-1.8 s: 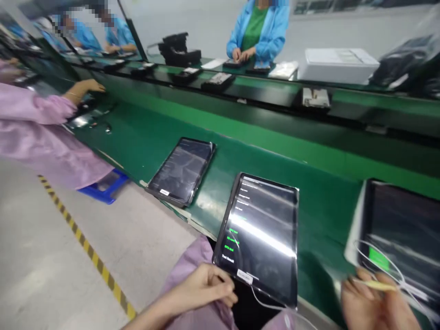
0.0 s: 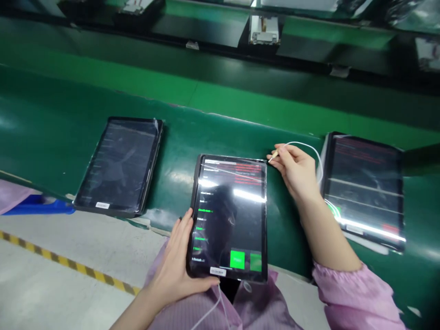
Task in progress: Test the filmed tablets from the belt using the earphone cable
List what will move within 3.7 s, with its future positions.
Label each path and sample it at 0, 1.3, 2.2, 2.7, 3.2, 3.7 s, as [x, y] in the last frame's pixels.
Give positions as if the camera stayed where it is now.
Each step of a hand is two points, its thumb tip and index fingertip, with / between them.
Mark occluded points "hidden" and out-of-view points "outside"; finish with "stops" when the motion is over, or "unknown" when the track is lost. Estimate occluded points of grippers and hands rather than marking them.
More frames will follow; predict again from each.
white earphone cable with yellow plug: [316, 160] [296, 210] [300, 215] [290, 209] [291, 211] [290, 214]
right hand: [276, 144]/[275, 148] [261, 152]/[264, 159] [258, 152]/[264, 158] [258, 150]/[262, 158] [255, 149]/[269, 156] [271, 167]/[269, 167]

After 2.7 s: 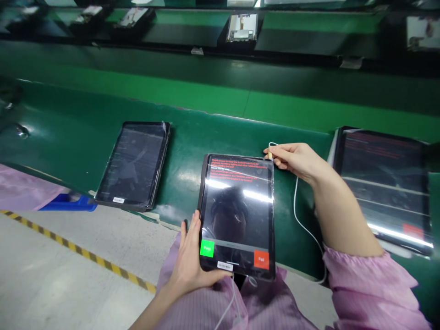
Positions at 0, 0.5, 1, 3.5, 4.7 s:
black film-covered tablet: [237, 215] [237, 216] [238, 211] [242, 199] [245, 206]
left hand: [225, 266]/[196, 215] [224, 264]/[196, 216] [228, 263]/[199, 214] [234, 252]/[206, 199] [232, 253]/[201, 196]
right hand: [261, 147]/[266, 155] [258, 147]/[273, 154] [273, 163]/[272, 164] unknown

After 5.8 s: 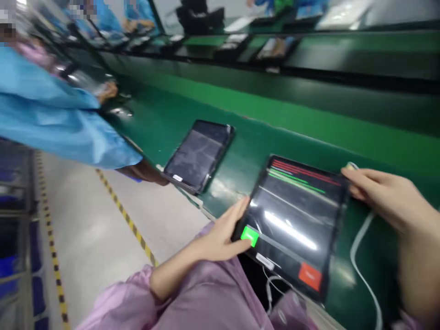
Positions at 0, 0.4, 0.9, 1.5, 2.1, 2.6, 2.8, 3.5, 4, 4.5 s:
white earphone cable with yellow plug: [354, 252] [357, 257] [357, 258] [355, 256] [355, 255] [376, 212] stops
left hand: [253, 246]/[248, 198] [261, 255]/[248, 197] [272, 274]/[257, 200] [266, 219]/[268, 189] [256, 226]/[255, 195] [250, 230]/[258, 203] [269, 250]/[277, 217] [253, 234]/[253, 193] [254, 230]/[256, 191] [250, 228]/[267, 219]
right hand: [343, 172]/[350, 189] [334, 168]/[346, 179] [342, 170]/[346, 176] [333, 168]/[350, 178] [339, 169]/[356, 183] [382, 215]/[372, 203] [378, 252]/[367, 234] [385, 259]/[364, 245] [384, 259]/[361, 245] [389, 262]/[361, 247]

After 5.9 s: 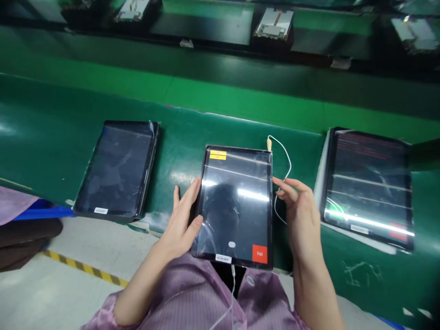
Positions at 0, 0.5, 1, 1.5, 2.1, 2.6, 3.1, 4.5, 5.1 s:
black film-covered tablet: [234, 207] [234, 208] [235, 209] [234, 209] [234, 209] [246, 222] [244, 232] [222, 266] [228, 269]
white earphone cable with yellow plug: [289, 169] [289, 169] [289, 169] [289, 169] [289, 169] [289, 169] [289, 169] [298, 261] [281, 162]
left hand: [202, 216]/[196, 179] [201, 217]/[200, 183] [200, 217]/[200, 183] [202, 216]/[217, 199] [197, 195]/[199, 171] [194, 199]/[202, 183] [204, 192]/[206, 182] [187, 226]/[201, 213] [194, 231]/[208, 218]
right hand: [304, 190]/[282, 183] [311, 204]/[290, 194] [307, 203]/[286, 194] [307, 202]/[286, 194] [296, 206]/[281, 194] [295, 231]/[288, 212] [290, 218]/[280, 207] [282, 167]/[273, 171] [276, 164]/[270, 171]

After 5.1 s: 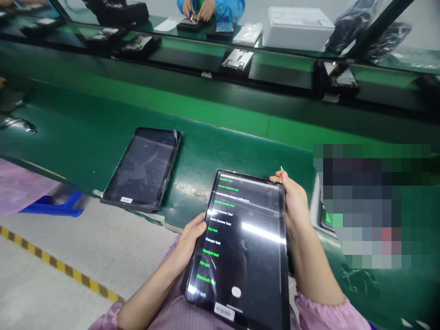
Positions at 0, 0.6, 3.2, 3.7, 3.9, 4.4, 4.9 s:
black film-covered tablet: [239, 249] [243, 235] [344, 116] stops
black film-covered tablet: [142, 169] [142, 169] [235, 206] stops
white earphone cable with yellow plug: [283, 172] [288, 236] [270, 237] [273, 237] [272, 239] [268, 243] [274, 247]
left hand: [209, 220]/[219, 215] [215, 219]/[219, 213] [216, 200]/[211, 183] [214, 200]/[212, 182] [217, 231]/[205, 188] [221, 256]/[204, 202] [215, 273]/[230, 244]
right hand: [280, 169]/[273, 177] [311, 164]/[300, 173] [277, 182]/[267, 175] [270, 177]/[265, 171] [272, 185]/[265, 178] [283, 196]/[265, 189] [307, 193]/[284, 188]

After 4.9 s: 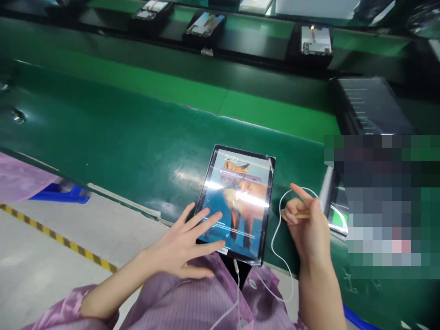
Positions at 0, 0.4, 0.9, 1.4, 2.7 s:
white earphone cable with yellow plug: [273, 246] [271, 243] [271, 244] [269, 243] [286, 217]
left hand: [211, 269]/[227, 242] [212, 230]/[218, 198] [197, 206]/[206, 184] [207, 204]/[213, 179] [213, 238]/[197, 201]
right hand: [315, 193]/[289, 186] [318, 196]/[292, 190] [310, 202]/[299, 195] [298, 201]/[291, 195] [285, 139]/[279, 146]

